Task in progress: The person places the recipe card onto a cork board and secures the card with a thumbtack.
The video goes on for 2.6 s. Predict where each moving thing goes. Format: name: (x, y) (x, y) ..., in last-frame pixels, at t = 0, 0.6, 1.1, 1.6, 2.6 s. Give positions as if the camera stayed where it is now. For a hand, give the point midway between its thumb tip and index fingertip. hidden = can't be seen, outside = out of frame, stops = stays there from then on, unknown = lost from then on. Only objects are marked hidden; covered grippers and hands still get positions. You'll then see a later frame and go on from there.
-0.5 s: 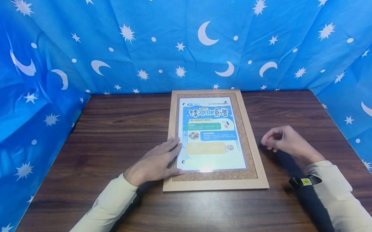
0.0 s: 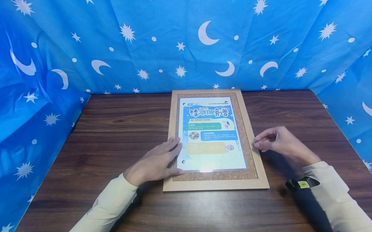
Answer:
small dark thumbtack: (255, 142) (246, 148) (243, 152) (238, 158) hidden
right hand: (246, 143) (238, 149) (234, 152) (232, 157) unknown

